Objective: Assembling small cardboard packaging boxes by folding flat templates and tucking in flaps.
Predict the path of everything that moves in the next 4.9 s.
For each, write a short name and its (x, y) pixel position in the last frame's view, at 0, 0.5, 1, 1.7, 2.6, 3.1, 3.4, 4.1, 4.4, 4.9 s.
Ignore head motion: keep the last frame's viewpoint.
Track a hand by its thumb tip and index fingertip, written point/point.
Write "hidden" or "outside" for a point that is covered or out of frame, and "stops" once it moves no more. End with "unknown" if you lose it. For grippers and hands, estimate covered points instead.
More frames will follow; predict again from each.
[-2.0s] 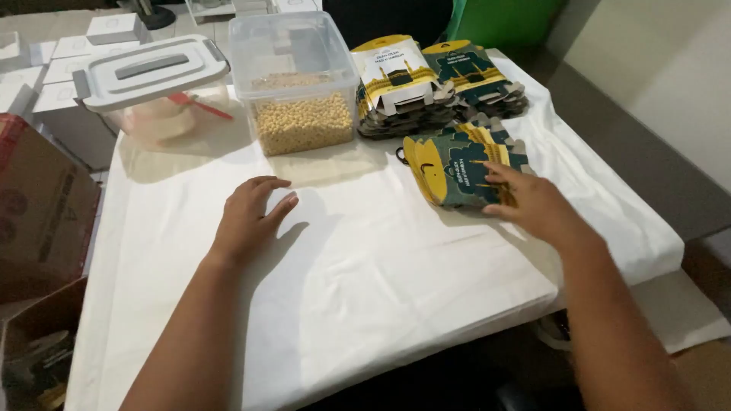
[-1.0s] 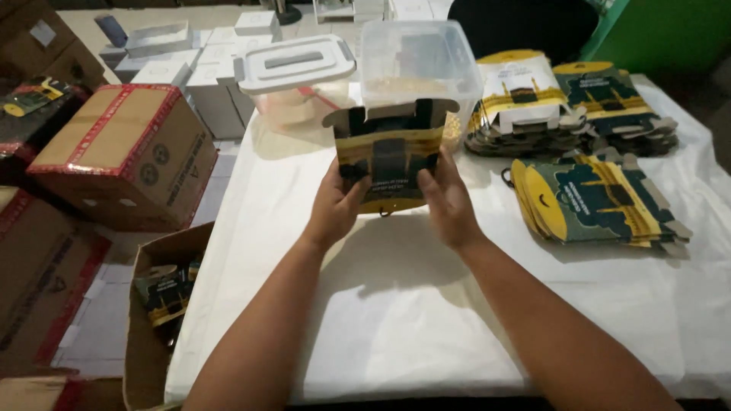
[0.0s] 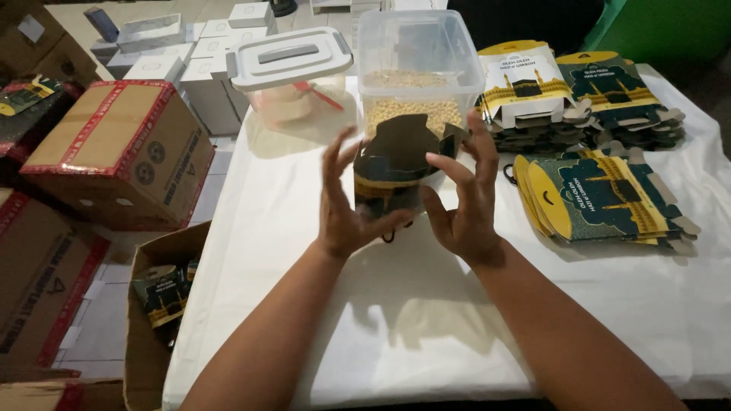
green and yellow cardboard box: (400, 169) (412, 181) (402, 177) (401, 180) (401, 186) (387, 175) (422, 162) (409, 179) (404, 171) (400, 163)
left hand: (412, 217)/(335, 136) (402, 205)/(402, 180) (376, 187)/(386, 173) (411, 221)/(416, 183) (400, 217)/(397, 205) (361, 195)/(314, 128) (400, 199)/(388, 156) (394, 205)/(396, 191) (406, 207)/(404, 197) (402, 202)/(393, 188)
right hand: (421, 185)/(428, 155) (424, 195)/(430, 161) (436, 183)/(425, 168) (403, 227)/(423, 182) (407, 204)/(397, 194) (397, 202)/(422, 176) (440, 168)/(442, 148) (428, 197)/(429, 192) (419, 202)/(412, 194) (408, 210)/(400, 187)

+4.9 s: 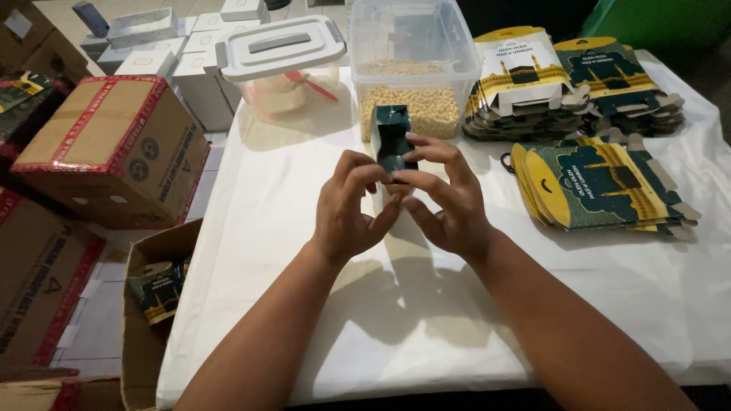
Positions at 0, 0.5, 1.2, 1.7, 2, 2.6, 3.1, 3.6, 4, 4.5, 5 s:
green and yellow cardboard box: (394, 151) (388, 153) (410, 170) (412, 167) (402, 168) (393, 170) (386, 171) (385, 171) (386, 174) (382, 173) (379, 176)
left hand: (397, 192)/(388, 177) (378, 175)/(361, 155) (399, 193)/(392, 163) (398, 188)/(382, 172) (384, 181)/(391, 164) (390, 188)/(404, 168) (398, 195)/(402, 174) (398, 188)/(396, 176) (401, 195)/(399, 182) (394, 192)/(390, 186) (389, 182)/(381, 182)
right hand: (403, 199)/(395, 176) (430, 207)/(439, 153) (408, 171)/(415, 176) (407, 174)/(417, 181) (429, 174)/(405, 148) (403, 175)/(401, 164) (402, 176)/(400, 171) (401, 179)/(400, 172) (398, 183)/(397, 178) (396, 185)/(391, 174) (394, 192)/(394, 171)

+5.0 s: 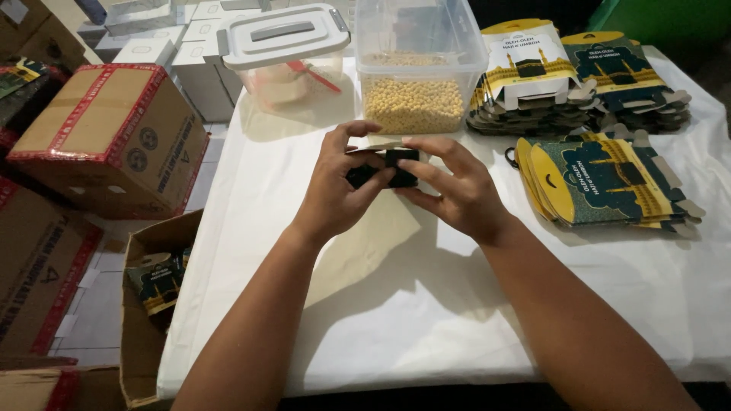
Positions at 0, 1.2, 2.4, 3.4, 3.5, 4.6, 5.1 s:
green and yellow cardboard box: (383, 167) (395, 142) (388, 149) (409, 152) (408, 143) (403, 169) (394, 177)
left hand: (393, 173)/(385, 173) (380, 163)/(366, 133) (410, 194)/(381, 151) (421, 204)/(411, 151) (415, 198)/(410, 138) (396, 197)/(372, 161) (396, 217)/(377, 165)
right hand: (398, 184)/(399, 162) (420, 160)/(431, 139) (409, 186)/(407, 159) (403, 192)/(443, 118) (396, 189)/(447, 115) (406, 193)/(430, 130) (391, 208)/(415, 168)

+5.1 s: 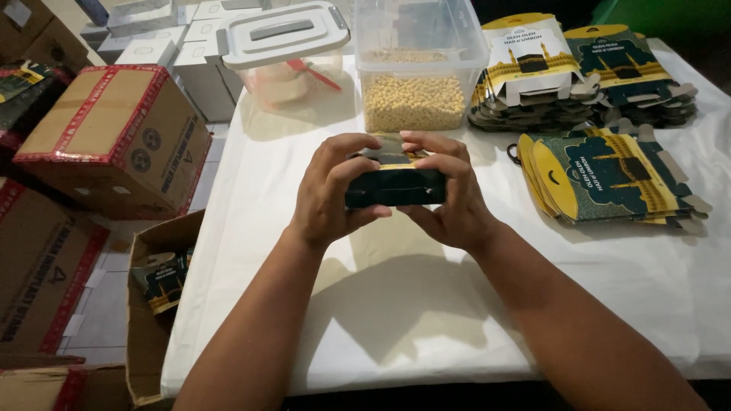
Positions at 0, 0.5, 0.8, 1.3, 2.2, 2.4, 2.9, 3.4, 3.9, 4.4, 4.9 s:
green and yellow cardboard box: (394, 176) (392, 151) (390, 101) (400, 153) (370, 147) (370, 146) (398, 172) (391, 169) (394, 171) (396, 168) (389, 164)
left hand: (396, 216)/(377, 164) (386, 163)/(369, 133) (334, 127)/(337, 120) (408, 185)/(351, 103) (383, 162)/(299, 90) (386, 165)/(297, 91) (402, 200)/(388, 122) (401, 196)/(377, 115) (399, 200)/(380, 121) (403, 194)/(369, 113) (404, 193)/(357, 108)
right hand: (392, 206)/(415, 166) (408, 163)/(446, 124) (430, 142)/(484, 92) (425, 151)/(437, 112) (403, 168)/(409, 134) (424, 150)/(417, 138) (421, 184)/(410, 169) (410, 211)/(404, 190) (425, 187)/(412, 156) (427, 172)/(431, 166) (426, 166)/(429, 163)

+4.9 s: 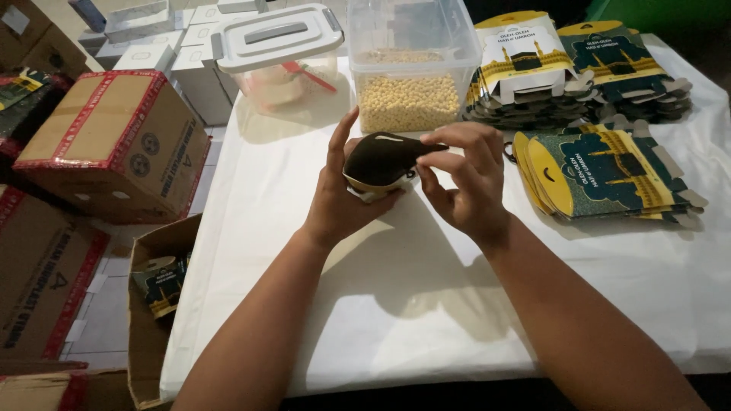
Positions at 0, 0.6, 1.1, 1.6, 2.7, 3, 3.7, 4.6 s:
green and yellow cardboard box: (383, 164) (382, 164) (383, 164) (387, 168) (385, 175) (388, 176) (344, 176) (175, 293)
left hand: (399, 193)/(349, 109) (350, 167)/(352, 119) (348, 155)/(344, 129) (376, 169)/(348, 160) (385, 168)/(369, 170) (354, 153)/(358, 159) (333, 216)/(307, 172) (171, 286)/(168, 278)
right hand: (418, 165)/(422, 163) (408, 170)/(419, 146) (409, 170)/(433, 128) (401, 175)/(422, 157) (391, 186)/(381, 156) (414, 155)/(416, 157) (378, 212)/(374, 188) (378, 219)/(371, 203)

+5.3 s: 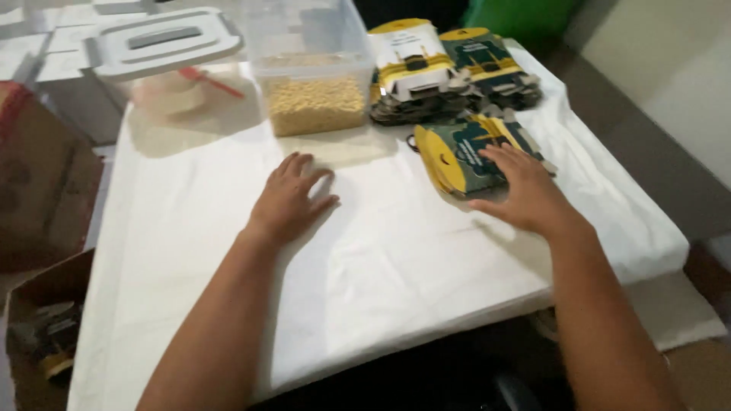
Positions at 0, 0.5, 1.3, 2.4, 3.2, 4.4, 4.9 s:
green and yellow cardboard box: (480, 154) (495, 152) (276, 125) (278, 126) (281, 145) (267, 149) (263, 146)
left hand: (335, 198)/(330, 176) (337, 193)/(331, 176) (268, 145)/(264, 137) (330, 190)/(260, 116) (298, 180)/(300, 155) (304, 189)/(313, 150) (326, 201)/(316, 173)
right hand: (469, 205)/(481, 155) (518, 185)/(508, 176) (343, 123)/(343, 82) (330, 183)/(313, 123) (334, 164)/(323, 141) (331, 197)/(343, 157) (328, 192)/(331, 158)

